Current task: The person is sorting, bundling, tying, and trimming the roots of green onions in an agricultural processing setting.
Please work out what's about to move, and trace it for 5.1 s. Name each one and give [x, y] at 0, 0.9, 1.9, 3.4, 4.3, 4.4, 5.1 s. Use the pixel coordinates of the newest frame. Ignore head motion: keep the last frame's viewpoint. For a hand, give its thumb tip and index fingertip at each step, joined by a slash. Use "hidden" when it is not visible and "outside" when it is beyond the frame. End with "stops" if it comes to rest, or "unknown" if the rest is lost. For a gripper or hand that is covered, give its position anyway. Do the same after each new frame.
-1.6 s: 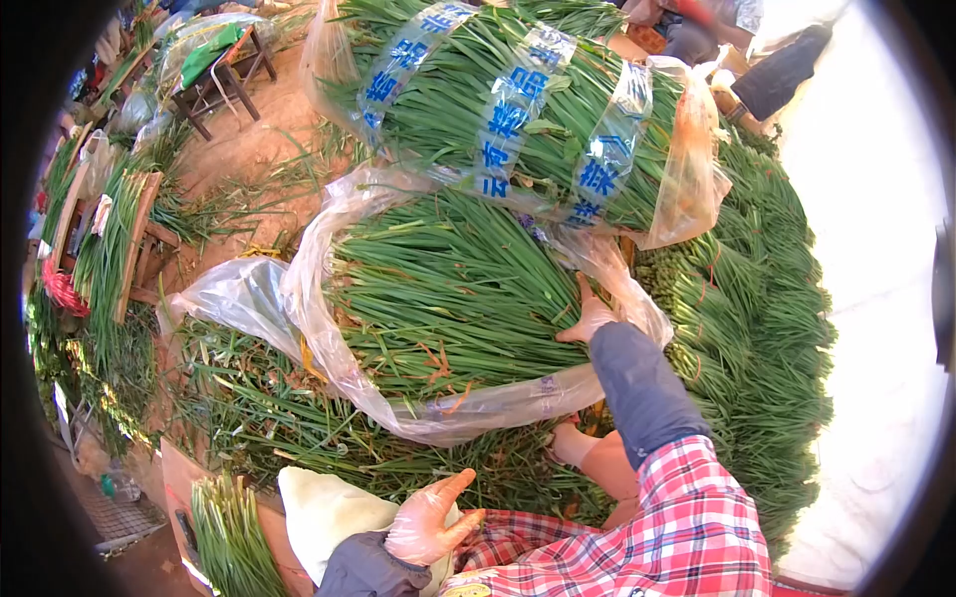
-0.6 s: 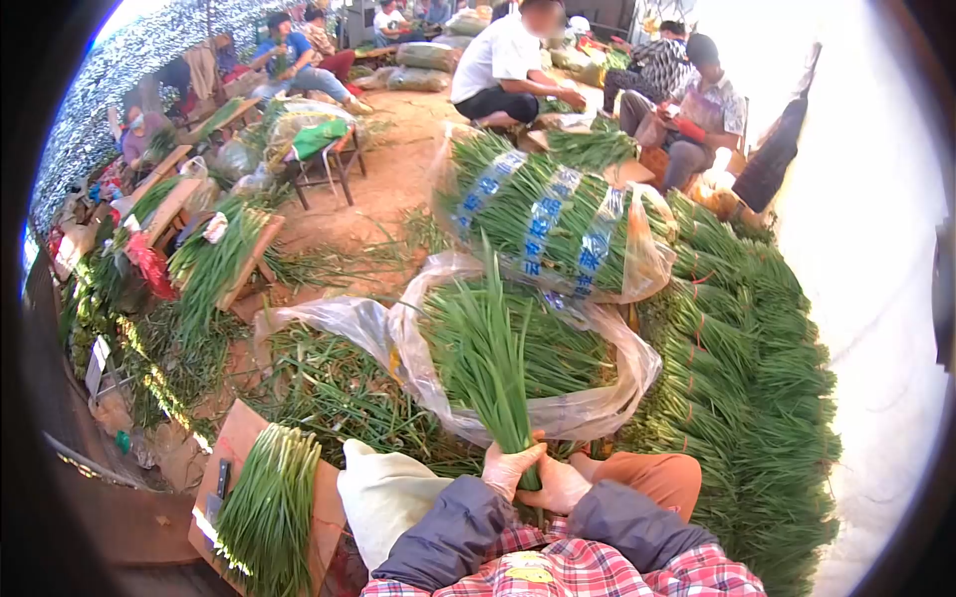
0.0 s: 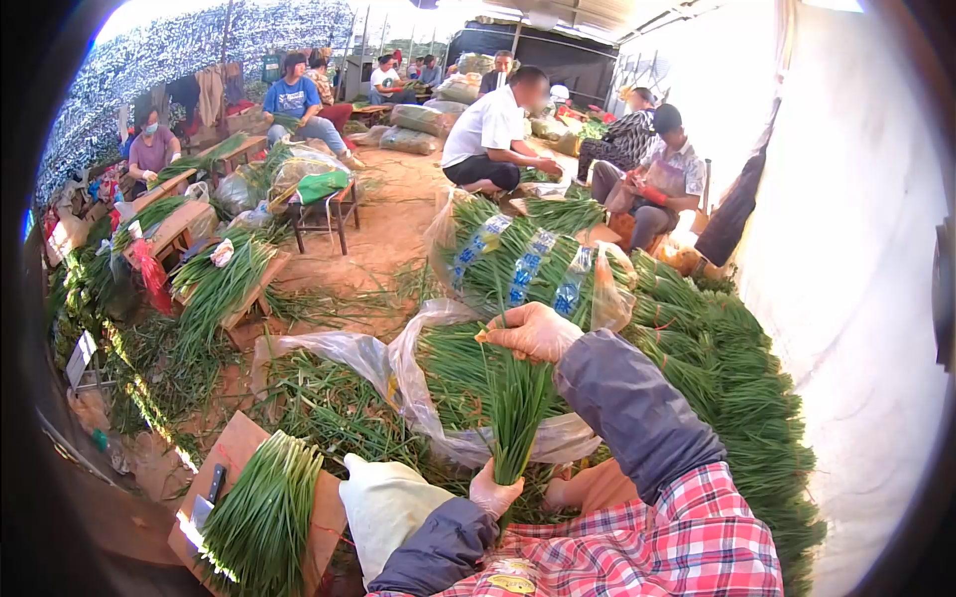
bunch of green onions: [514, 410] [467, 420] [479, 417] [565, 338] [492, 456] [486, 467] [470, 478]
few loose green onion leaves: [502, 336] [396, 245] [294, 293] [364, 413] stops
left hand: [524, 478]/[511, 458] [493, 474]/[485, 463] [496, 471]/[492, 462] [507, 405]/[499, 395] [495, 457]/[491, 443] [476, 468]/[476, 461] [484, 531]/[481, 517]
right hand: [484, 333]/[486, 337] [424, 102]/[412, 125] [302, 204]/[287, 218] [535, 340]/[541, 335] [503, 457]/[487, 445] [508, 458]/[493, 446] [509, 462]/[485, 457]

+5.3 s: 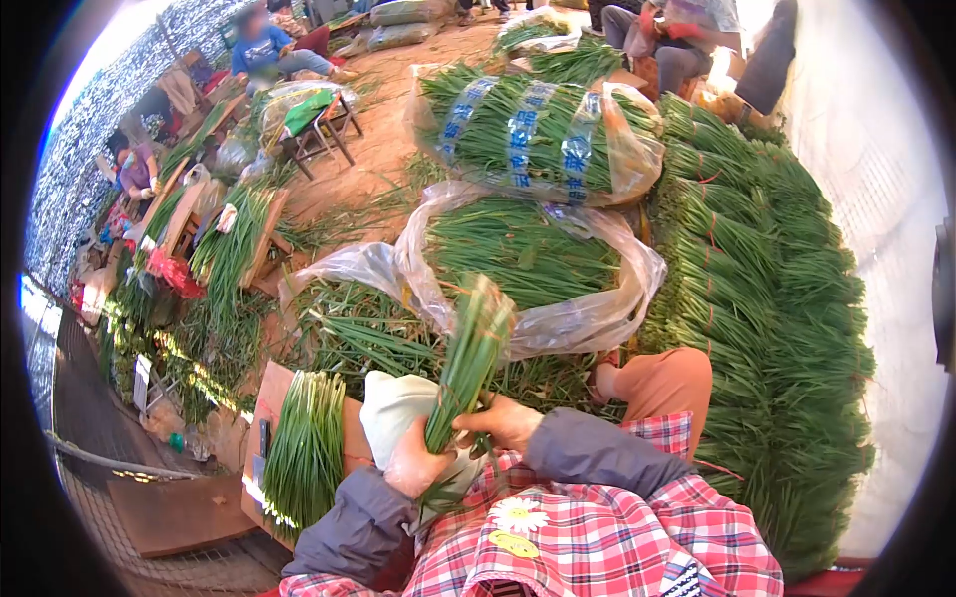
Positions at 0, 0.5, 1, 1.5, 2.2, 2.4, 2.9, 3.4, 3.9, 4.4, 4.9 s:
bunch of green onions: [463, 381] [428, 420] [434, 413] [421, 411] [419, 393] [422, 396] [429, 398] [419, 392] [417, 399] [403, 386] [472, 373]
left hand: [456, 448]/[440, 421] [421, 489]/[423, 476] [428, 478]/[427, 460] [418, 472]/[419, 467] [432, 447]/[428, 438] [436, 450]/[434, 442] [439, 456]/[435, 442] [435, 456]/[430, 447] [425, 459]/[423, 450] [421, 442]/[415, 430] [466, 435]/[401, 388]
right hand: [456, 419]/[450, 407] [578, 306]/[569, 309] [466, 390]/[460, 340] [493, 384]/[490, 353] [457, 398]/[464, 404] [472, 382]/[474, 386] [494, 360]/[490, 365] [443, 404]/[447, 404] [508, 310]/[506, 313] [518, 401]/[527, 377] [464, 378]/[443, 372]

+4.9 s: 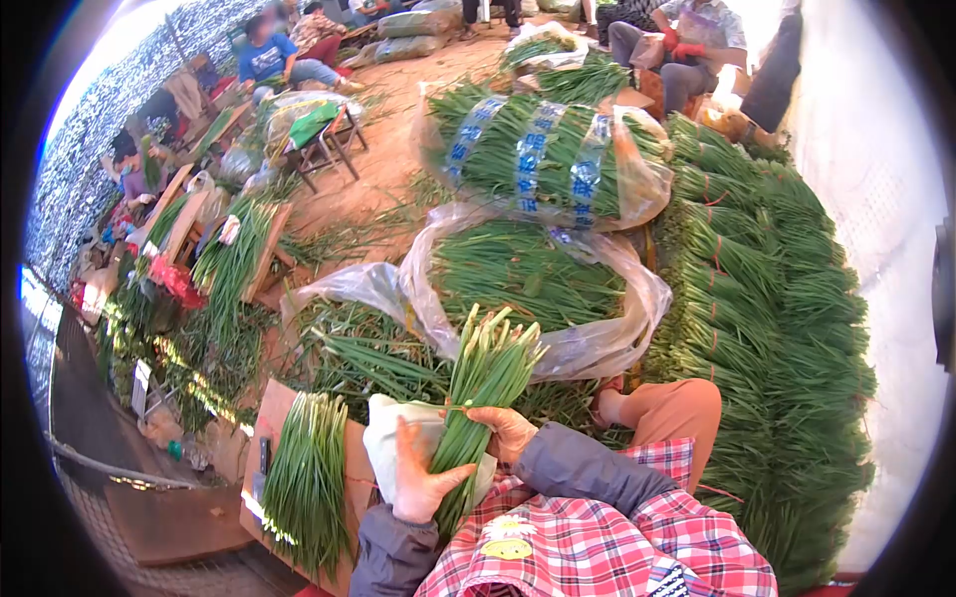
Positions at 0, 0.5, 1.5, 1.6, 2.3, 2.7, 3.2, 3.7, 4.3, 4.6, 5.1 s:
bunch of green onions: [478, 406] [444, 429] [424, 438] [421, 443] [428, 453] [423, 459] [424, 465] [414, 458] [404, 454] [408, 464] [399, 443]
left hand: [471, 467]/[407, 419] [463, 483]/[467, 473] [441, 496]/[432, 478] [436, 499]/[425, 475] [430, 509]/[421, 476] [411, 516]/[405, 475] [412, 524]/[406, 486] [408, 516]/[390, 478] [408, 510]/[394, 474] [404, 520]/[394, 485] [404, 492]/[406, 478]
right hand: [470, 412]/[448, 404] [506, 353]/[500, 351] [470, 390]/[471, 397] [506, 348]/[501, 353] [447, 447]/[432, 433] [546, 330]/[544, 323] [454, 386]/[447, 382] [466, 417]/[465, 398] [461, 426]/[455, 420] [509, 365]/[512, 365] [444, 407]/[443, 400]

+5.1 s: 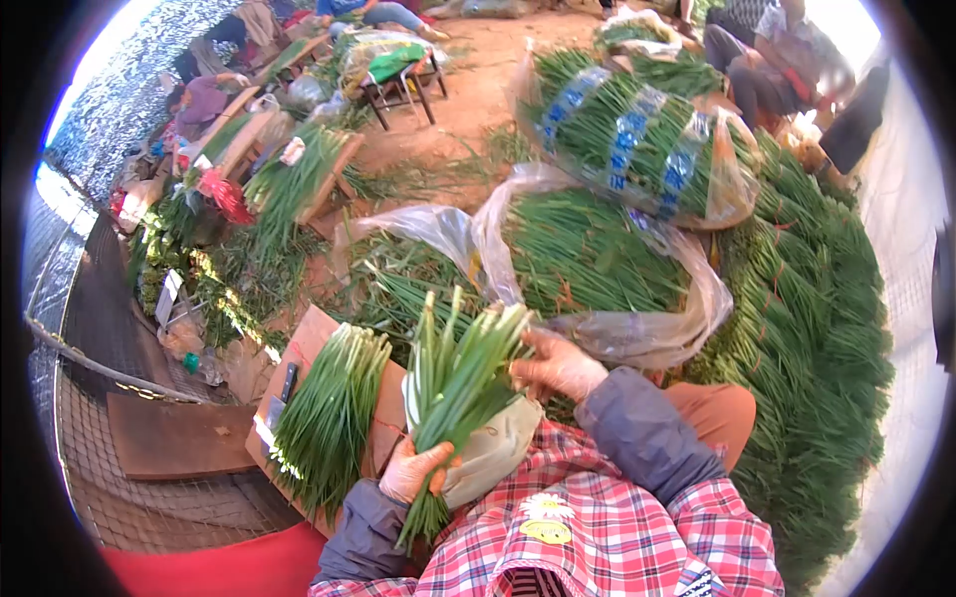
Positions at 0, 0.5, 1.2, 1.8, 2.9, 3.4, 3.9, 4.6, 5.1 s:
bunch of green onions: [454, 396] [450, 398] [427, 317] [496, 361] [477, 400] [467, 416] [476, 418] [465, 405] [455, 403]
left hand: [449, 448]/[452, 433] [447, 453]/[446, 430] [451, 398]/[431, 357] [516, 424]/[512, 395] [467, 466]/[468, 433] [451, 474]/[445, 416] [460, 474]/[457, 426] [464, 459]/[454, 422] [455, 456]/[443, 419]
right hand: [513, 365]/[510, 358] [621, 289]/[607, 306] [537, 394]/[528, 361] [510, 359]/[500, 340] [523, 337]/[519, 295] [517, 344]/[513, 341] [520, 333]/[517, 329] [518, 384]/[518, 375] [554, 347]/[553, 330]

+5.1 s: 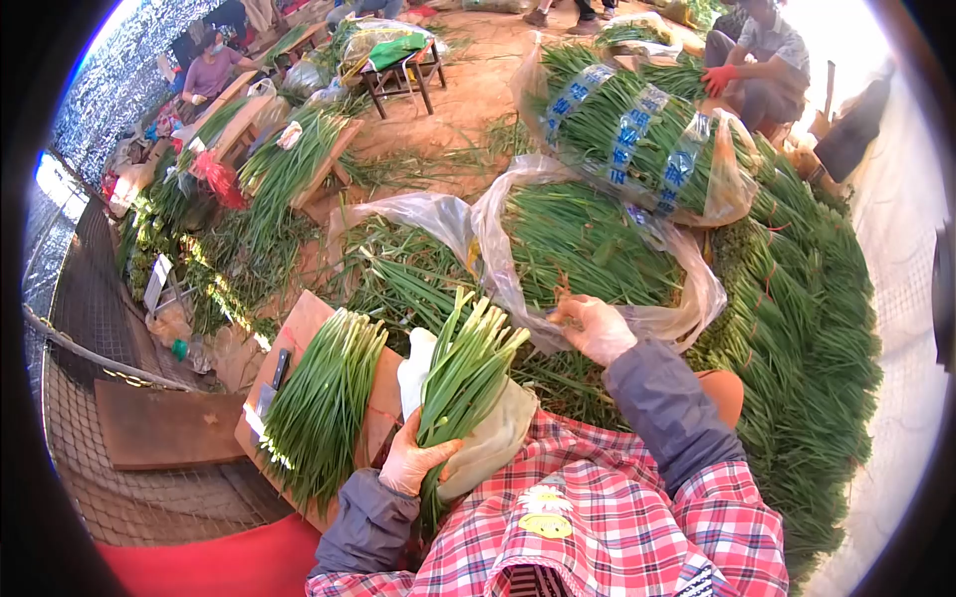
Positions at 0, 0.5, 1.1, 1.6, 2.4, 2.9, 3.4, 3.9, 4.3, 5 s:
bunch of green onions: [460, 388] [467, 388] [467, 395] [477, 403] [466, 382] [478, 374] [417, 388] [443, 373] [476, 380] [433, 340]
left hand: [460, 443]/[446, 405] [454, 455]/[439, 406] [445, 457]/[435, 403] [455, 465]/[449, 415] [461, 442]/[452, 407] [474, 436]/[451, 391] [410, 443]/[412, 411] [408, 429]/[439, 432] [428, 442]/[460, 452] [437, 415]/[437, 385]
right hand: [558, 334]/[557, 317] [528, 385]/[522, 371] [543, 414]/[537, 406] [552, 376]/[554, 369] [549, 347]/[548, 351] [510, 340]/[511, 344] [608, 338]/[606, 328] [577, 392]/[560, 365] [540, 291]/[516, 285] [573, 360]/[564, 322]

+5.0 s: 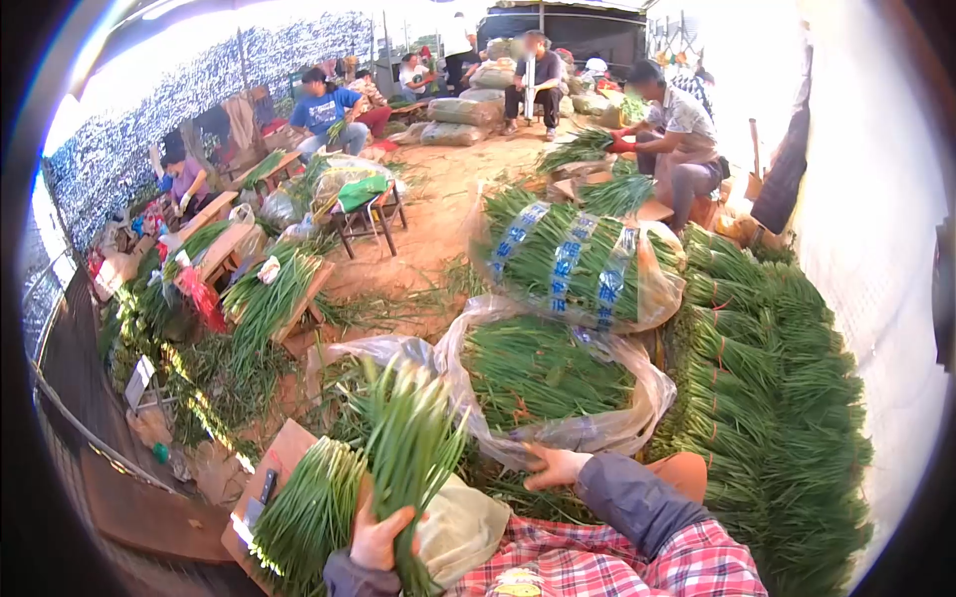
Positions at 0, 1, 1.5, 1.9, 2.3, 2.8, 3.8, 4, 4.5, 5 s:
bunch of green onions: [406, 455] [536, 510] [538, 515] [531, 521] [540, 514] [544, 520] [534, 520] [534, 520] [533, 517] [481, 481]
left hand: [414, 511]/[412, 490] [481, 457]/[485, 444] [486, 468]/[490, 452] [491, 472]/[494, 462] [492, 469]/[496, 450] [497, 475]/[497, 446] [490, 477]/[495, 456] [491, 479]/[495, 454] [471, 478]/[468, 469] [428, 468]/[419, 455]
right hand: [527, 466]/[519, 438] [518, 486]/[515, 479] [520, 472]/[523, 465] [534, 445]/[533, 437] [506, 474]/[489, 428] [500, 458]/[499, 433] [538, 521]/[523, 510] [537, 523]/[528, 517] [577, 459]/[574, 457] [513, 501]/[511, 482]

